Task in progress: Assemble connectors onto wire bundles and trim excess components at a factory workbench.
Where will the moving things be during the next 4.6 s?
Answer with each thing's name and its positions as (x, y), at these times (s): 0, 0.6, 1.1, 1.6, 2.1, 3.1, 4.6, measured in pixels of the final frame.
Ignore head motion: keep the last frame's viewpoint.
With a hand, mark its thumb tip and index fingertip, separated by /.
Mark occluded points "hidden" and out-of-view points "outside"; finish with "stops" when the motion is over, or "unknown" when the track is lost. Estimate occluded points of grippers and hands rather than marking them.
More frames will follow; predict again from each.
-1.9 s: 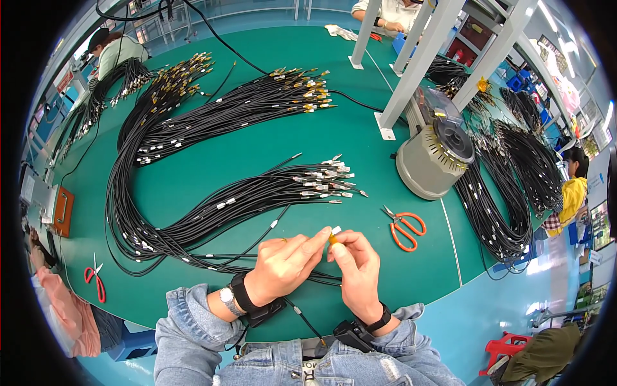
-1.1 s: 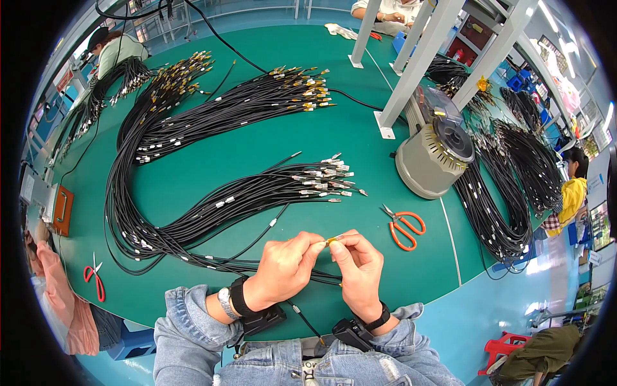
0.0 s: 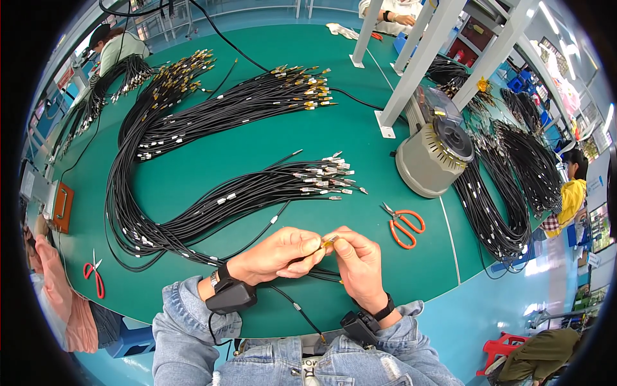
black cable with metal connector: (318, 248) (328, 242) (325, 256) (330, 273) stops
black cable with metal connector: (274, 221) (274, 221) (274, 221) (278, 214) (282, 209) (319, 217) (323, 249)
piece of yellow tape: (328, 244) (335, 241) (339, 256) (365, 275) stops
piece of yellow tape: hidden hidden hidden (466, 166) (448, 178) (382, 217) (333, 252)
left hand: (318, 238)/(314, 265) (329, 238)/(328, 252) (333, 256)/(332, 259) (306, 228)/(305, 222) (273, 218)/(268, 213) (311, 227)/(315, 216) (314, 254)/(316, 250)
right hand: (335, 244)/(326, 239) (343, 238)/(337, 237) (354, 246)/(347, 242) (470, 165)/(467, 170) (484, 167)/(480, 168) (388, 216)/(386, 223) (335, 258)/(335, 255)

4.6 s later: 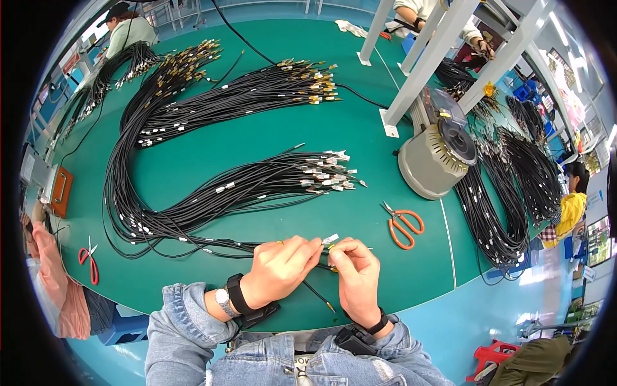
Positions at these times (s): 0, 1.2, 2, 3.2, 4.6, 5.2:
orange-handled scissors: (402, 225) (396, 227) (356, 254) (358, 258) (359, 254) (406, 227)
black cable with metal connector: (321, 244) (309, 234) (303, 250) (311, 257) (315, 254) (317, 234)
piece of yellow tape: (331, 248) hidden (352, 224) (337, 233) (345, 229) (415, 197)
left hand: (312, 249)/(314, 245) (312, 240)/(313, 232) (310, 256)/(314, 252) (312, 253)/(323, 259) (315, 254)/(326, 259) (320, 237)/(326, 242)
right hand: (333, 254)/(333, 251) (407, 237)/(407, 205) (359, 268)/(352, 219) (361, 267)/(339, 230) (360, 265)/(347, 227) (409, 228)/(420, 195)

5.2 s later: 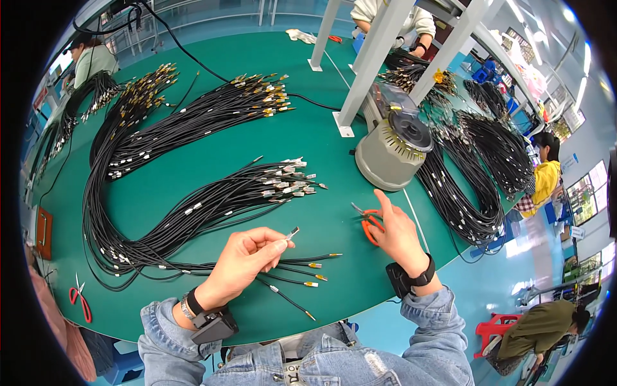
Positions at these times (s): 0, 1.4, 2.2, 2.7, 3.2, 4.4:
black cable with metal connector: (281, 240) (288, 248) (293, 248) (286, 250) stops
piece of yellow tape: (376, 191) (296, 244) stops
left hand: (285, 243)/(292, 246) (291, 252)/(291, 243) stops
right hand: (375, 222)/(380, 189) (297, 253)/(299, 249) stops

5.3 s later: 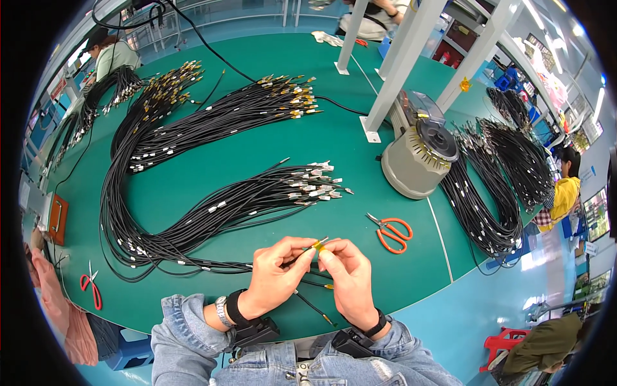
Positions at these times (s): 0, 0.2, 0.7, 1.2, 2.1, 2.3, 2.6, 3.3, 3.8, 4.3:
left hand: (313, 253)/(315, 242) (314, 253)/(315, 243) (314, 254)/(311, 250) (314, 254)/(312, 254) (315, 257)/(313, 258) (315, 255)/(312, 257) (316, 255)/(315, 246) (312, 254)/(314, 253) (315, 258)/(316, 259) (314, 256)/(317, 265)

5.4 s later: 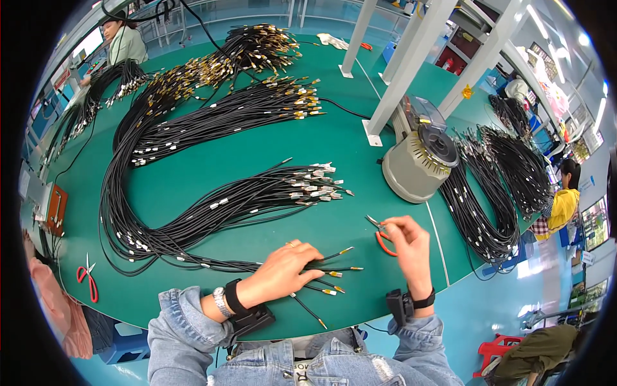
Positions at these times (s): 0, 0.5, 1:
left hand: (321, 273)/(321, 260) (276, 192)/(275, 184) (291, 197)/(286, 187)
right hand: (392, 226)/(387, 222) (453, 170)/(449, 174) (462, 171)/(458, 172)

